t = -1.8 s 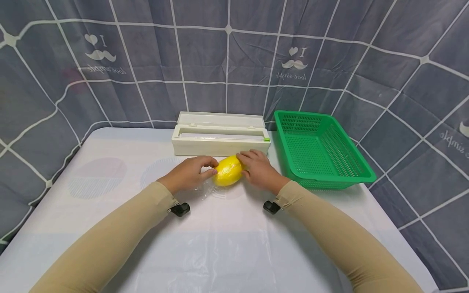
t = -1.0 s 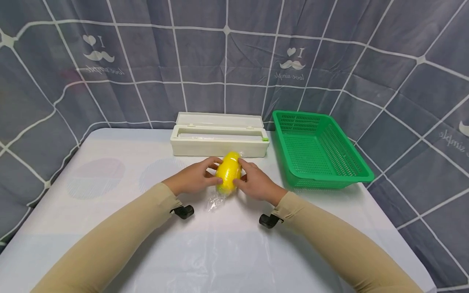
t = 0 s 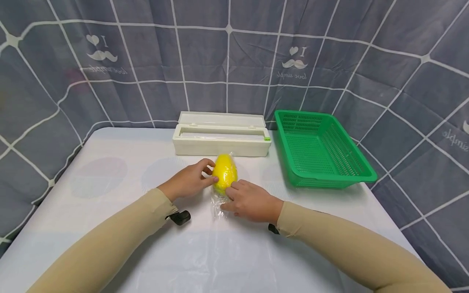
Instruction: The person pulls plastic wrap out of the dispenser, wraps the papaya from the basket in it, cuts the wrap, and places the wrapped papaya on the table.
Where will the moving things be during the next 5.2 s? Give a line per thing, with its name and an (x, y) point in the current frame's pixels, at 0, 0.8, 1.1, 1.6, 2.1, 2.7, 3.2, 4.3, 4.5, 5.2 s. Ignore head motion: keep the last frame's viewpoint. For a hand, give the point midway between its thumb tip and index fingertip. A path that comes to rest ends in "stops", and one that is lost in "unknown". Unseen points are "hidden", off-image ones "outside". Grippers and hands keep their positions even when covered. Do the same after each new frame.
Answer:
left hand: (214, 174) (217, 190) (221, 186) (219, 179) (223, 178) (224, 180) (222, 179) (222, 176) (222, 176) (218, 173)
right hand: (225, 210) (226, 191) (227, 183) (229, 178) (228, 176) (227, 180) (227, 184) (230, 180) (230, 178) (230, 169)

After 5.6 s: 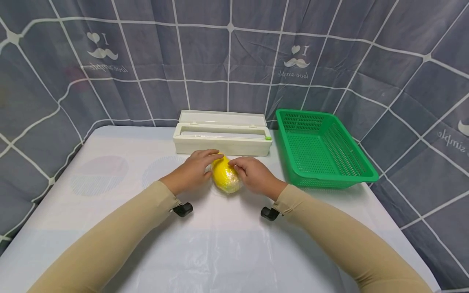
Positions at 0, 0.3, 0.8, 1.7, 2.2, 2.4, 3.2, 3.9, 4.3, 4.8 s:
left hand: (216, 166) (217, 168) (213, 173) (213, 181) (212, 182) (212, 185) (215, 195) (219, 190) (219, 189) (218, 184)
right hand: (229, 167) (231, 166) (230, 175) (226, 195) (224, 204) (223, 202) (225, 194) (223, 188) (224, 184) (228, 180)

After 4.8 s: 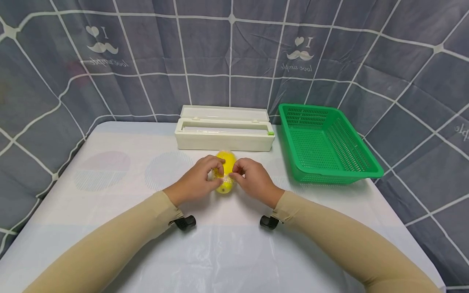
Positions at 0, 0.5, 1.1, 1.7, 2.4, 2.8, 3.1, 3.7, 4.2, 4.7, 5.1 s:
right hand: (229, 176) (226, 180) (228, 183) (227, 183) (228, 185) (227, 185) (227, 185) (234, 166) (230, 172) stops

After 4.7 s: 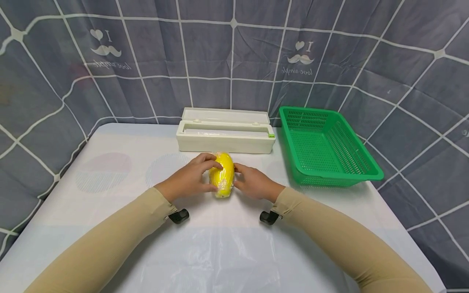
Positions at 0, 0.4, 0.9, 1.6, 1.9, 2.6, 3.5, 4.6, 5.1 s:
left hand: (217, 180) (218, 180) (219, 179) (217, 176) (216, 173) (217, 171) (216, 170) stops

